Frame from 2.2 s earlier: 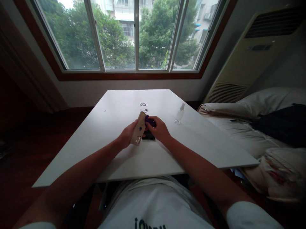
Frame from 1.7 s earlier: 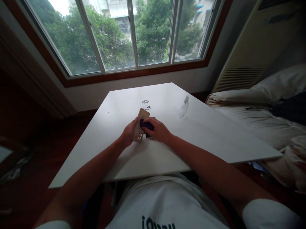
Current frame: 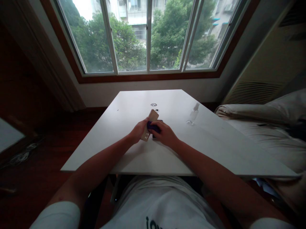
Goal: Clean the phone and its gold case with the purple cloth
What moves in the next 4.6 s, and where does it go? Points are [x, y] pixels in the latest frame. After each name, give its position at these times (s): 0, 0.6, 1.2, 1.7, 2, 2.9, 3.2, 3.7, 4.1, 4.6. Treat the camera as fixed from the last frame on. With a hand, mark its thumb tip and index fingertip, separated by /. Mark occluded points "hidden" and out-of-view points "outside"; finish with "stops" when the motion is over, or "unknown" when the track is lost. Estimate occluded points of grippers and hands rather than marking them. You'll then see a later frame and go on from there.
purple cloth: [153, 127] [156, 125] [158, 124] stops
right hand: [151, 131]/[150, 125] [154, 127]/[153, 123] [156, 125]/[155, 120] stops

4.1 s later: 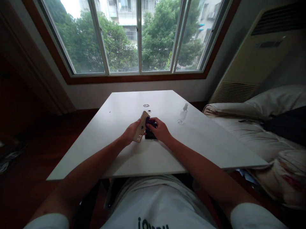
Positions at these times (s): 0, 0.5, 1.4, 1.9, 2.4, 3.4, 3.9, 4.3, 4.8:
left hand: [140, 119]/[147, 123] [140, 119]/[146, 123] [143, 121]/[148, 123] [148, 125]/[149, 120] [147, 123]/[150, 123] [145, 121]/[148, 126] [144, 120]/[146, 126] [144, 118]/[146, 124] [146, 119]/[148, 123]

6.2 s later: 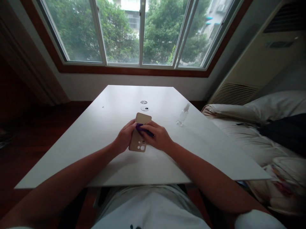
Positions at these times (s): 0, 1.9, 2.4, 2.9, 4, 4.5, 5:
gold phone case: [140, 132] hidden hidden hidden [136, 138] [138, 137] [139, 137]
purple cloth: [144, 130] [153, 124] [138, 137] [135, 143] [137, 141] [141, 135] [151, 124]
right hand: [144, 132]/[140, 127] [156, 126]/[156, 121] [144, 140]/[138, 134] [142, 144]/[134, 139] [140, 144]/[135, 137] [146, 136]/[138, 130] [155, 125]/[150, 117]

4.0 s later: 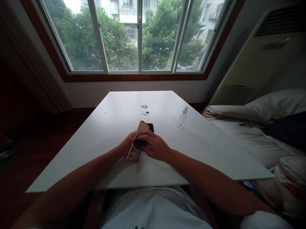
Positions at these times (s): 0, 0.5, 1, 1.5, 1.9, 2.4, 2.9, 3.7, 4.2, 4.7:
purple cloth: [139, 143] [142, 137] [151, 127] [150, 128] [151, 128] [147, 133] [141, 150] [146, 133] [140, 149] [136, 153]
left hand: [143, 139]/[143, 138] [142, 129]/[144, 130] [138, 125]/[149, 132] [139, 126]/[147, 132] [140, 129]/[146, 134] [138, 127]/[143, 133] [133, 122]/[142, 127] [137, 126]/[143, 133] [133, 124]/[143, 127] [136, 127]/[144, 131]
right hand: [142, 146]/[137, 140] [147, 139]/[140, 133] [155, 128]/[150, 121] [154, 129]/[150, 122] [154, 129]/[150, 122] [150, 135]/[147, 129] [144, 150]/[141, 148] [147, 134]/[146, 130] [142, 148]/[139, 146] [139, 153]/[134, 151]

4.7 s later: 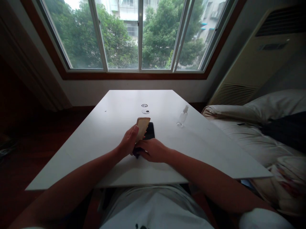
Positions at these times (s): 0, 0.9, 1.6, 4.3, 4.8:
purple cloth: [137, 151] [145, 134] [141, 147] [141, 147] [142, 144]
right hand: [139, 152]/[135, 149] [148, 134]/[145, 128] [142, 147]/[138, 145] [142, 143]/[137, 138] [140, 140]/[136, 136]

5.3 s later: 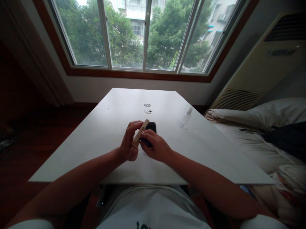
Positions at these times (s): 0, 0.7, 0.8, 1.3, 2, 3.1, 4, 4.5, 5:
gold phone case: [140, 134] [145, 137] [145, 137] [146, 138] [144, 136] [142, 135] [140, 131] [136, 132] [142, 135]
purple cloth: [146, 142] [146, 147] [146, 148] [146, 148] [144, 148] [145, 146] [144, 147] [153, 135] [145, 145]
left hand: [133, 152]/[139, 125] [139, 157]/[144, 129] [139, 156]/[144, 128] [139, 156]/[145, 129] [137, 151]/[143, 128] [134, 150]/[141, 127] [132, 143]/[139, 123] [127, 146]/[135, 122] [135, 155]/[141, 126]
right hand: [143, 143]/[139, 137] [141, 146]/[139, 145] [140, 146]/[139, 145] [140, 149]/[138, 148] [140, 147]/[137, 144] [142, 144]/[138, 142] [141, 144]/[138, 142] [152, 130]/[151, 129] [140, 146]/[138, 144]

